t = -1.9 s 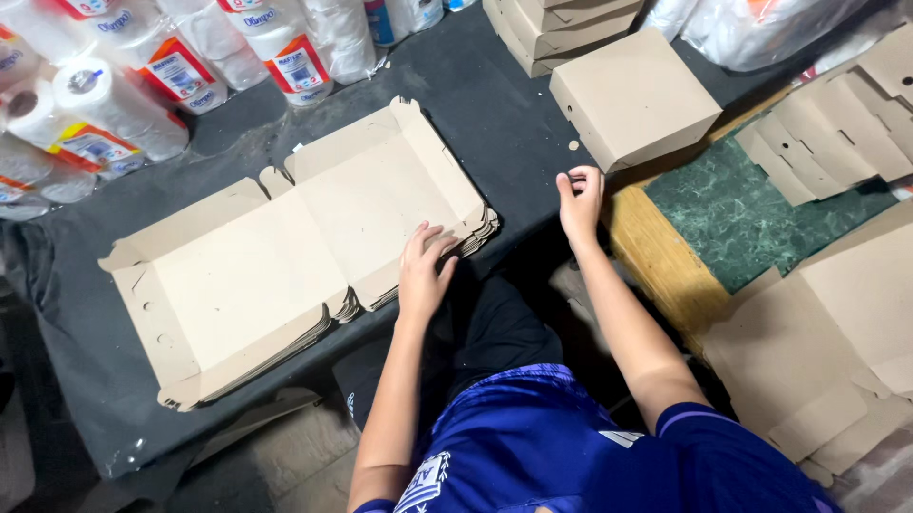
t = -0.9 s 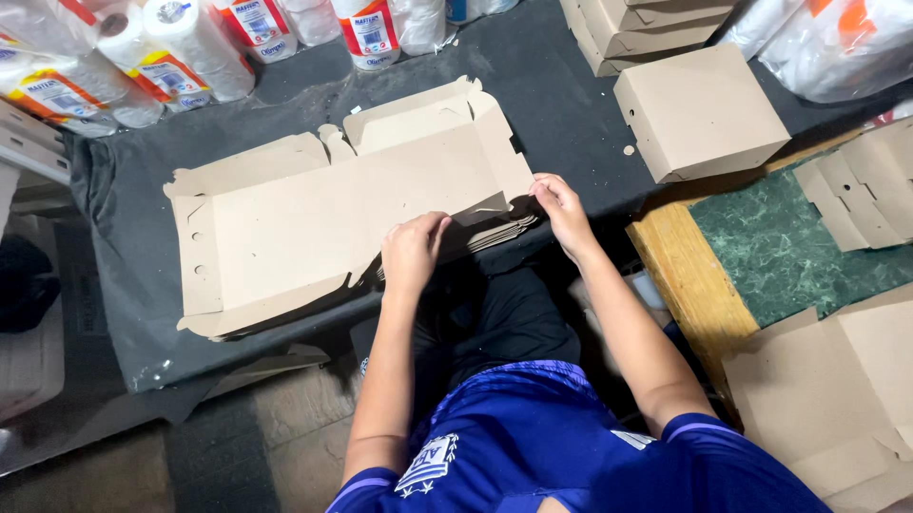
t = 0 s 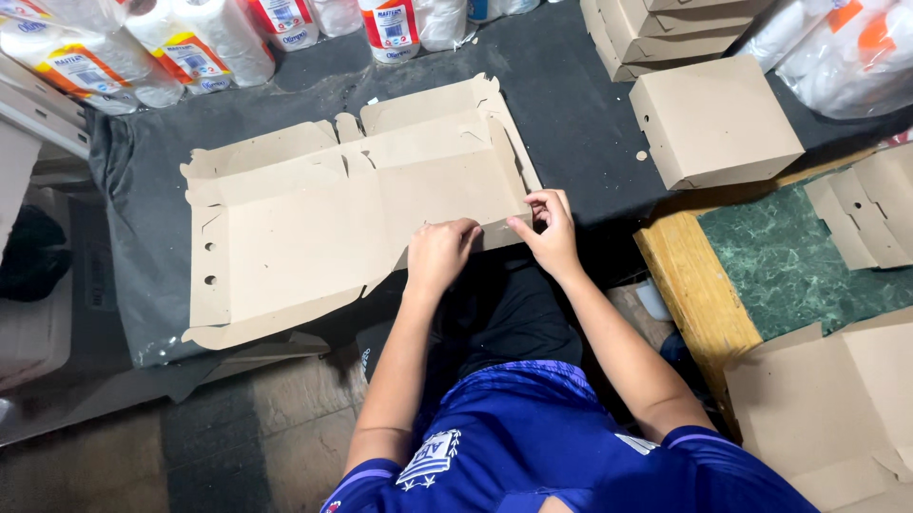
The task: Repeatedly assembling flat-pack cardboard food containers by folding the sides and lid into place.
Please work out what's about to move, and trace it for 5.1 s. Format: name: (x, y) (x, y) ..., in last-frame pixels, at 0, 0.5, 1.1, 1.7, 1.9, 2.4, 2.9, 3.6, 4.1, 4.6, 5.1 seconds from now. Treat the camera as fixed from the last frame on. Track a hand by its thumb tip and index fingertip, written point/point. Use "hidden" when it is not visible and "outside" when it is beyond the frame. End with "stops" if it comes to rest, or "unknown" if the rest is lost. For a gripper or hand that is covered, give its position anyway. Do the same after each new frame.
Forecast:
brown cardboard clamshell box: (365, 225) (364, 232) (358, 238) (358, 239) (359, 241) (358, 238) (355, 239) (355, 240) (359, 221) (381, 212) (381, 206)
left hand: (476, 231)/(476, 228) (476, 248)/(480, 245) (454, 282)/(459, 277) (455, 283)/(458, 279) (456, 285)/(459, 280) (456, 284)/(459, 280) (457, 286)/(459, 283) (455, 282)/(457, 278) (449, 227)/(453, 220) (482, 210)/(492, 191) (422, 276)/(417, 248)
right hand: (509, 219)/(528, 200) (532, 202)/(537, 188) (514, 137)/(505, 131) (504, 138)/(492, 138) (500, 146)/(494, 145) (503, 130)/(490, 127) (493, 149)/(490, 145) (494, 139)/(489, 138) (513, 189)/(504, 182) (456, 245)/(454, 223) (459, 226)/(467, 211)

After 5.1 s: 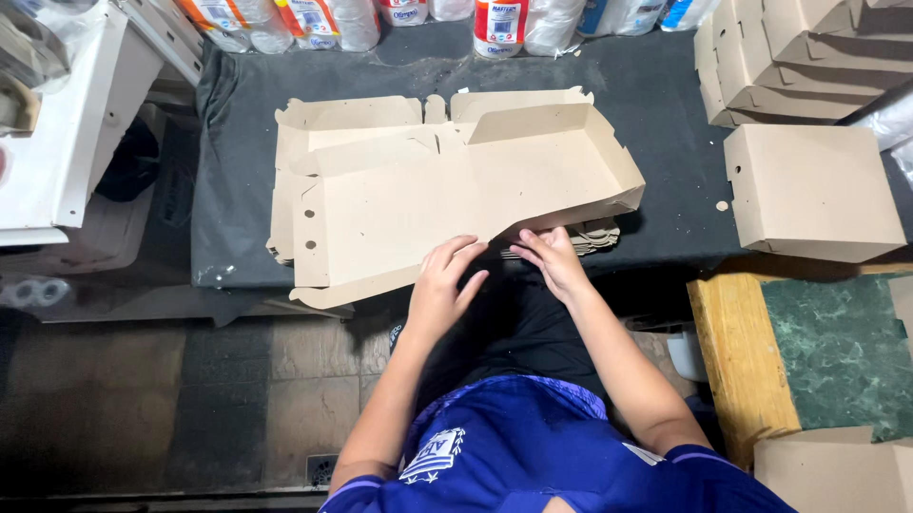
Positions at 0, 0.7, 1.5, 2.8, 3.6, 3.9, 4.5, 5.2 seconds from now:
brown cardboard clamshell box: (459, 197) (446, 201) (445, 191) (468, 182) (472, 177) (472, 178) (472, 176) (481, 175)
left hand: (484, 273)/(487, 245) (412, 272)/(407, 260) (437, 233)/(436, 233) (457, 222)/(432, 191) (482, 239)/(479, 218) (486, 244)/(485, 226) (487, 244)/(483, 223) (490, 250)/(488, 231)
right hand: (523, 234)/(534, 220) (501, 231)/(500, 221) (490, 219)/(502, 209) (503, 239)/(505, 244) (519, 239)/(522, 219) (504, 241)/(504, 214) (513, 233)/(516, 216) (506, 244)/(528, 225)

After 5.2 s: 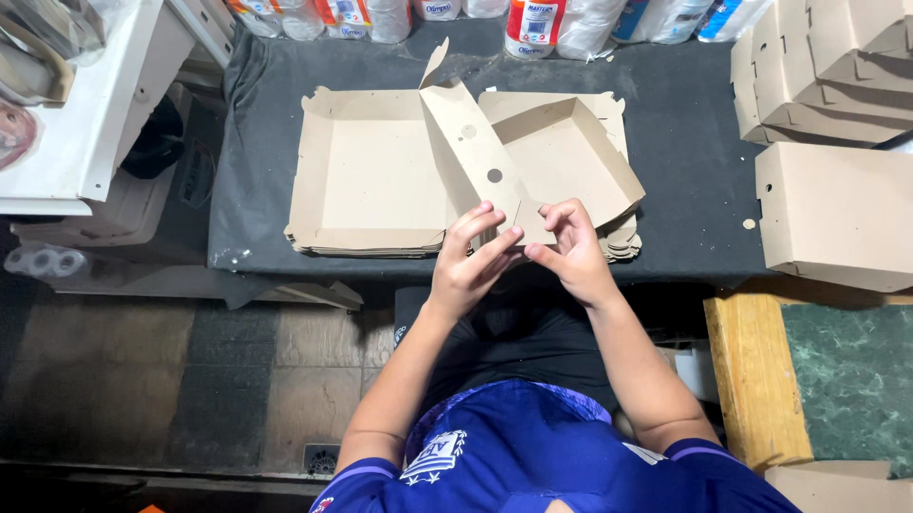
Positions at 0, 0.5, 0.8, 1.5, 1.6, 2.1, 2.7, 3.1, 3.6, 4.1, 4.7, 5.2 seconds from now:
brown cardboard clamshell box: (514, 174) (524, 170) (524, 171) (524, 173) (524, 173) (524, 178) (522, 179) (521, 187) (527, 195) stops
left hand: (518, 251)/(519, 231) (521, 253)/(520, 234) (520, 254)/(518, 236) (518, 258)/(519, 239) (515, 261)/(516, 239) (479, 193)/(455, 138) (487, 197)/(477, 158) (486, 215)/(479, 176) (488, 243)/(493, 208) (484, 246)/(489, 212) (491, 242)/(491, 201) (496, 239)/(493, 199)
right hand: (532, 246)/(555, 228) (539, 235)/(540, 215) (539, 237)/(535, 217) (540, 238)/(539, 218) (541, 239)/(539, 219) (535, 249)/(535, 222) (529, 253)/(531, 231) (550, 177)/(544, 158) (507, 70)/(476, 54) (495, 131)/(476, 86) (498, 135)/(490, 108) (494, 145)/(495, 117)

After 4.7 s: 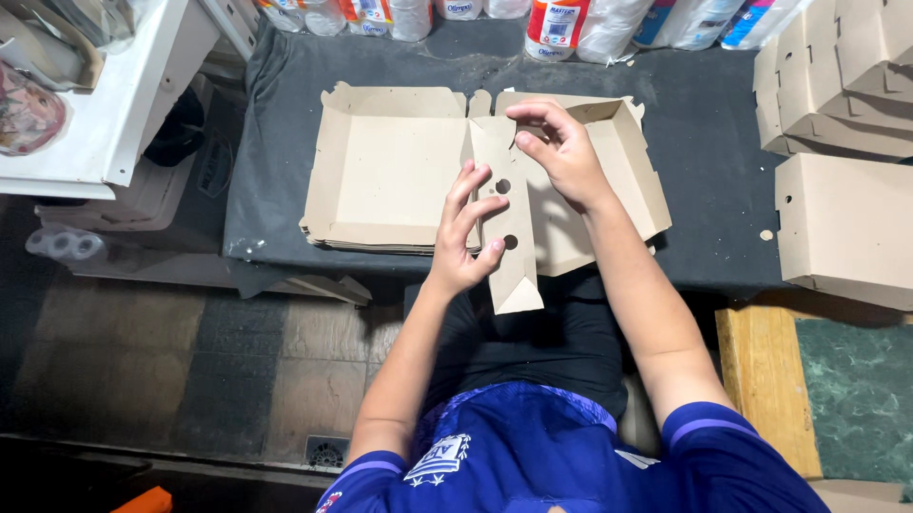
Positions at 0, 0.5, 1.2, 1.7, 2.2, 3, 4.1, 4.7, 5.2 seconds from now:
brown cardboard clamshell box: (545, 197) (546, 196) (528, 198) (502, 199) (496, 206) (496, 213) (503, 211) stops
left hand: (504, 240)/(506, 199) (510, 238)/(508, 198) (465, 239)/(463, 176) (403, 223)/(394, 181) (368, 239)/(364, 215) (376, 261)/(355, 240) (371, 253)/(355, 235) (402, 235)/(379, 205) (433, 243)/(406, 201)
right hand: (516, 134)/(509, 107) (512, 144)/(514, 116) (555, 137)/(550, 116) (645, 169)/(650, 153) (579, 169)/(580, 153) (461, 159)/(459, 150) (483, 155)/(470, 154) (504, 157)/(495, 161) (502, 152)/(500, 149)

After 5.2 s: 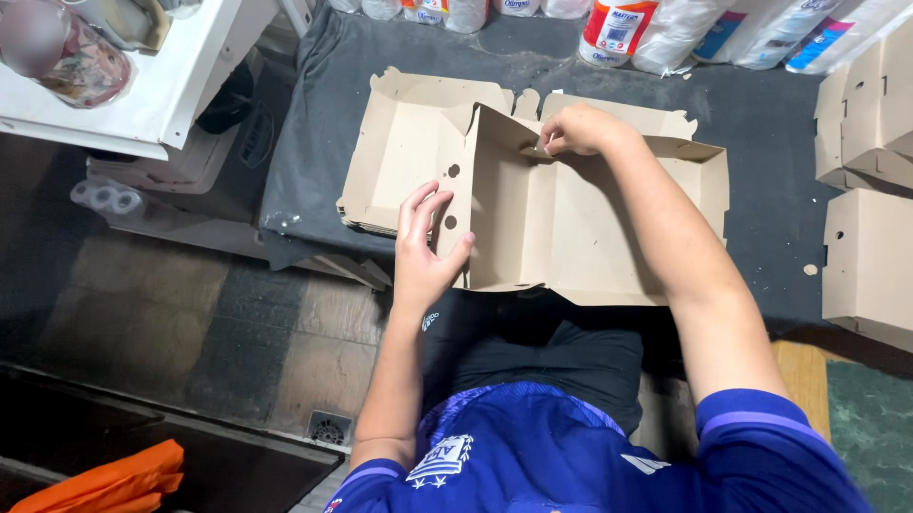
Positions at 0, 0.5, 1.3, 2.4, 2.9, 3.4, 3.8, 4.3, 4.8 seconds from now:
brown cardboard clamshell box: (549, 214) (546, 211) (591, 205) (666, 190) (667, 189) (657, 182) (651, 173) (720, 198) (802, 245)
left hand: (473, 237)/(452, 193) (462, 226)/(445, 194) (538, 277)/(511, 194) (659, 284)/(679, 231) (655, 282)/(670, 216) (646, 277)/(640, 207) (613, 250)/(564, 201) (631, 277)/(575, 243) (685, 325)/(641, 281)
right hand: (546, 154)/(544, 151) (552, 148)/(546, 143) (700, 212)/(712, 191) (690, 258)/(716, 229) (672, 255)/(695, 225) (630, 266)/(649, 235) (602, 300)/(602, 278) (683, 307)/(661, 302) (712, 317)/(737, 307)

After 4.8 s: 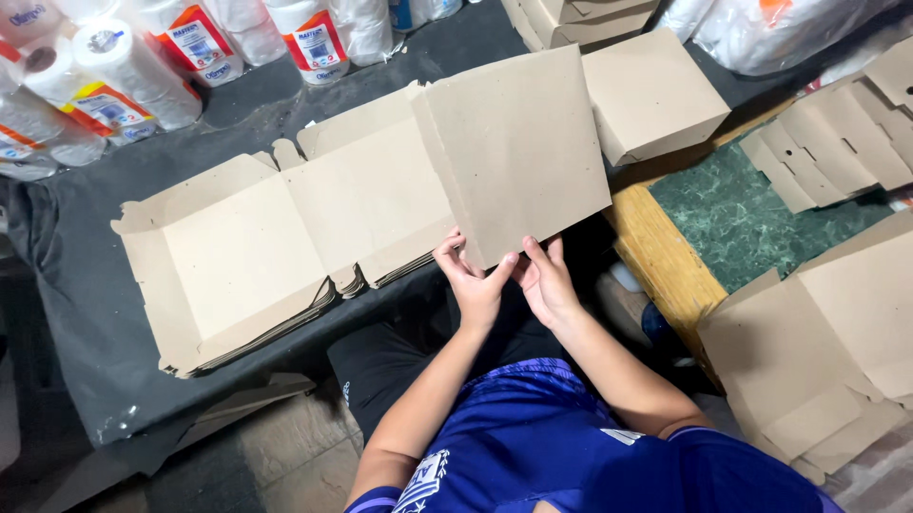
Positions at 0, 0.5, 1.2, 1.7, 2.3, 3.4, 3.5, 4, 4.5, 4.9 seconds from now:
brown cardboard clamshell box: (514, 154) (647, 117) (679, 82) (671, 74) (661, 75) stops
left hand: (511, 256)/(460, 245) (554, 270)/(528, 234) (544, 274)/(527, 248) (523, 261)/(512, 241) (445, 249)/(440, 226) (421, 258)/(424, 250) (429, 263)/(430, 251) (455, 261)/(467, 226) (480, 251)/(457, 199) (452, 222)/(448, 217)
right hand: (526, 235)/(541, 212) (642, 178)/(655, 191) (697, 120)/(702, 138) (685, 121)/(702, 128) (575, 173)/(584, 161) (481, 200)/(480, 175) (475, 205)/(477, 176) (477, 217)/(461, 203) (466, 227)/(466, 205) (461, 230)/(461, 216)

